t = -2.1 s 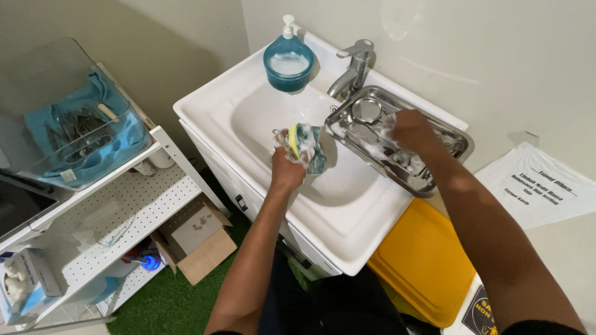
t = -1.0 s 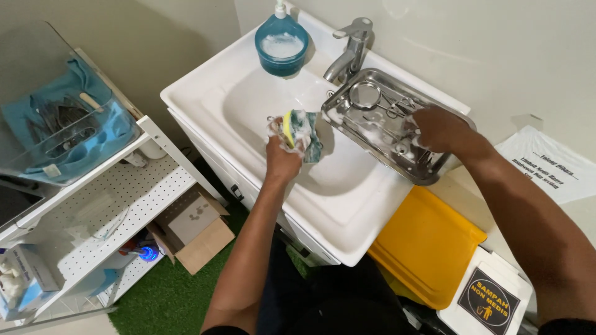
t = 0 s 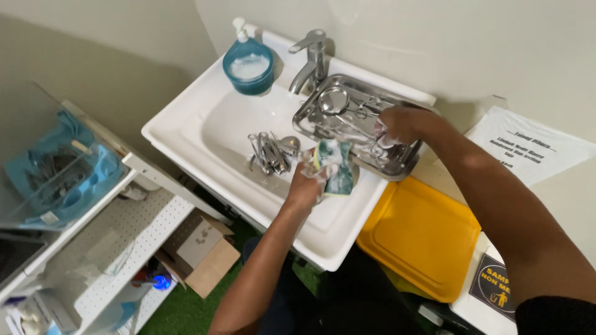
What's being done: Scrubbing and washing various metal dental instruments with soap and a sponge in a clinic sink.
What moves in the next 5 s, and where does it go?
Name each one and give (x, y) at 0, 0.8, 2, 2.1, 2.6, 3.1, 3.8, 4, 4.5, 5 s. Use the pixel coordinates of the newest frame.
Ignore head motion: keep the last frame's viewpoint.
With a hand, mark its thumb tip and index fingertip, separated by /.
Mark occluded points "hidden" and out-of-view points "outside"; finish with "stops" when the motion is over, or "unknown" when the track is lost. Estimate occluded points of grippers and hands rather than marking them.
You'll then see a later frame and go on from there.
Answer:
yellow and green sponge: (334, 166) (292, 154) (272, 148) (279, 157) (302, 128) (291, 158) (286, 130) (299, 87) (305, 159) (323, 105)
long ring-handled steel forceps: (372, 138) (288, 129) (255, 149) (257, 146) (262, 149) (286, 154) (286, 162) (287, 157) (299, 171) (303, 166)
left hand: (336, 167)/(328, 148) (289, 157)/(291, 159) (275, 160)/(285, 156) (275, 163)/(281, 157) (276, 170)/(282, 162) (290, 180)/(294, 166) (297, 177)/(303, 176) (296, 181)/(304, 177) (298, 192)/(308, 181) (300, 189)/(306, 178)
right hand: (383, 146)/(379, 133) (313, 148)/(306, 146) (285, 170)/(283, 157) (295, 155)/(298, 145) (312, 148)/(317, 110) (303, 161)/(291, 137) (295, 141)/(291, 110) (301, 102)/(306, 81) (309, 162)/(299, 151) (328, 110)/(322, 96)

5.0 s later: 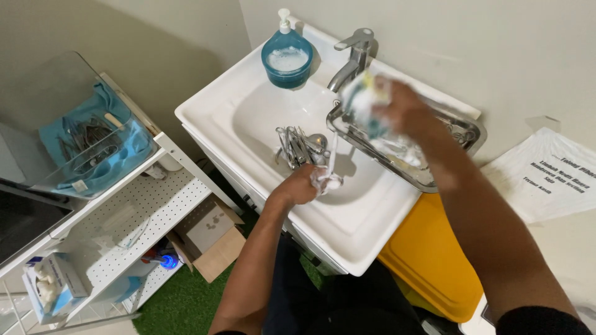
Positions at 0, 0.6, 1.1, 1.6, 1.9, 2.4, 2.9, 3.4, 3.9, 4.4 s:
yellow and green sponge: (365, 103) (350, 133) (344, 95) (316, 147) (329, 140) (321, 142) (323, 150) (343, 138) (314, 146) (317, 141)
long ring-handled steel forceps: (332, 163) (327, 164) (325, 157) (300, 155) (290, 146) (286, 144) (298, 149) (282, 146) (286, 149) (286, 149)
left hand: (327, 185)/(333, 175) (329, 181)/(329, 174) (328, 179)/(320, 169) (305, 164)/(312, 154) (297, 151)/(300, 138) (294, 150)/(298, 137) (299, 156)/(309, 143) (288, 155)/(293, 137) (291, 156)/(296, 143) (291, 155)/(298, 143)
right hand: (371, 109)/(364, 94) (368, 137)/(355, 122) (341, 112)/(352, 81) (327, 164)/(322, 140) (337, 158)/(334, 136) (335, 159)/(332, 137) (327, 163)/(326, 143) (348, 139)/(345, 123) (321, 167)/(319, 145) (322, 159)/(323, 138)

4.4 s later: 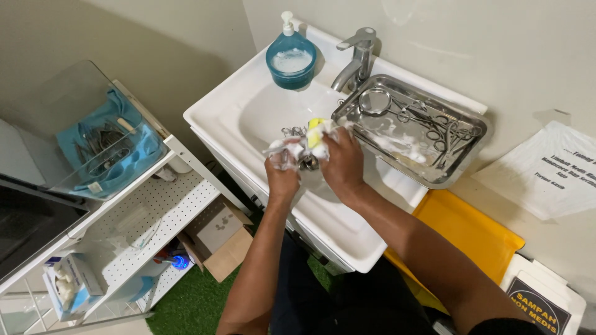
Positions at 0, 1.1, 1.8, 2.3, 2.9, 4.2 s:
yellow and green sponge: (318, 138) (340, 139) (308, 150) (319, 156) (327, 138) (312, 152)
left hand: (293, 152)/(299, 140) (286, 158)/(290, 139) (281, 151)/(285, 137) (283, 147)/(286, 138) (279, 146)/(275, 133) (293, 146)/(296, 136)
right hand: (324, 155)/(323, 134) (356, 139)/(333, 124) (312, 163)/(310, 152) (334, 145)/(317, 142) (326, 159)/(329, 136) (319, 160)/(319, 145)

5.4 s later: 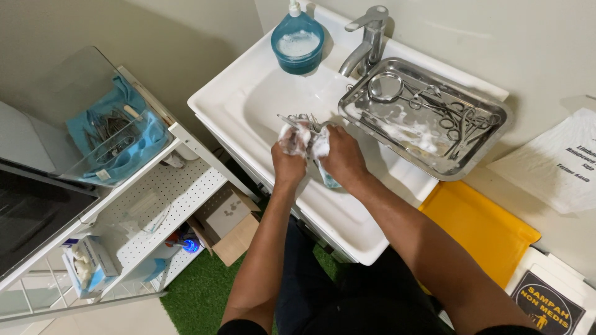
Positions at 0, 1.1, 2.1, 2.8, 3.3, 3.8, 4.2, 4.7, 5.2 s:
yellow and green sponge: (323, 152) (333, 138) (329, 130) (298, 150) (344, 115) (320, 127) (329, 112) (339, 100) (323, 150)
long ring-handled steel forceps: (298, 129) (283, 134) (289, 133) (286, 130) (298, 133) (317, 150) (316, 145) (306, 129) (281, 131)
left hand: (301, 138)/(303, 127) (285, 135)/(280, 120) (293, 137)/(292, 120) (289, 135)/(297, 121) (307, 143)/(306, 125) (314, 154)/(318, 142) (314, 158)/(324, 136) (308, 146)/(316, 126) (291, 138)/(284, 122)
right hand: (321, 157)/(329, 125) (332, 155)/(344, 120) (327, 139)/(347, 107) (309, 164)/(302, 141) (355, 114)/(352, 90) (329, 136)/(313, 103) (338, 113)/(328, 81) (344, 109)/(342, 76) (330, 158)/(322, 131)

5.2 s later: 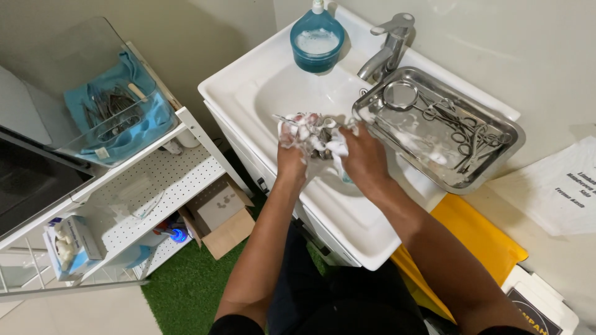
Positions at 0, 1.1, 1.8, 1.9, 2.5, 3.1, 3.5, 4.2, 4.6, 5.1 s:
yellow and green sponge: (339, 149) (333, 147) (354, 152) (350, 155) (346, 136) (349, 179) (369, 181) (509, 119) (505, 122) (502, 121)
long ring-handled steel forceps: (298, 126) (309, 124) (298, 110) (301, 122) hidden hidden hidden hidden hidden hidden
left hand: (307, 133)/(302, 116) (316, 133)/(313, 118) (298, 115)/(293, 110) (298, 122)/(292, 118) (323, 104)/(322, 97) (407, 108)/(408, 107) (422, 107)/(421, 107) (419, 103)/(423, 102) (409, 106)/(415, 106) (425, 121)/(438, 105)
right hand: (345, 158)/(340, 129) (336, 160)/(342, 134) (354, 147)/(380, 113) (352, 151)/(382, 114) (343, 161)/(357, 127) (354, 190)/(350, 167) (374, 194)/(370, 165) (514, 128)/(516, 110) (508, 128)/(510, 113) (498, 124)/(506, 114)

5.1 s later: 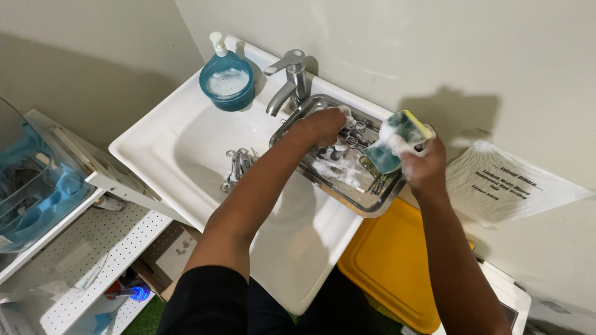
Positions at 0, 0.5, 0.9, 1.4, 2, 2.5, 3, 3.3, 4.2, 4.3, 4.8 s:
yellow and green sponge: (398, 140) (395, 141) (396, 142) (393, 142) (392, 142) (416, 135) (416, 131) (423, 130) (281, 154) (287, 154) (256, 175)
slim steel instrument: hidden hidden hidden hidden hidden hidden (371, 141) (383, 124) (257, 155) (246, 157) (223, 172)
left hand: (342, 144)/(352, 126) (342, 145)/(348, 126) (339, 142)/(335, 123) (326, 121)/(327, 119) (344, 137)/(345, 125) (350, 148)/(344, 136) (356, 143)/(350, 143) (352, 138)/(349, 144) (248, 150)/(251, 144) (219, 153)/(221, 144) (208, 162)/(210, 158)
right hand: (394, 143)/(400, 133) (392, 144)/(400, 131) (391, 144)/(399, 132) (393, 150)/(396, 132) (390, 145)/(396, 132) (414, 144)/(418, 132) (423, 135)/(429, 121) (432, 133)/(437, 118) (286, 159)/(283, 137) (287, 161)/(285, 146) (259, 179)/(254, 163)

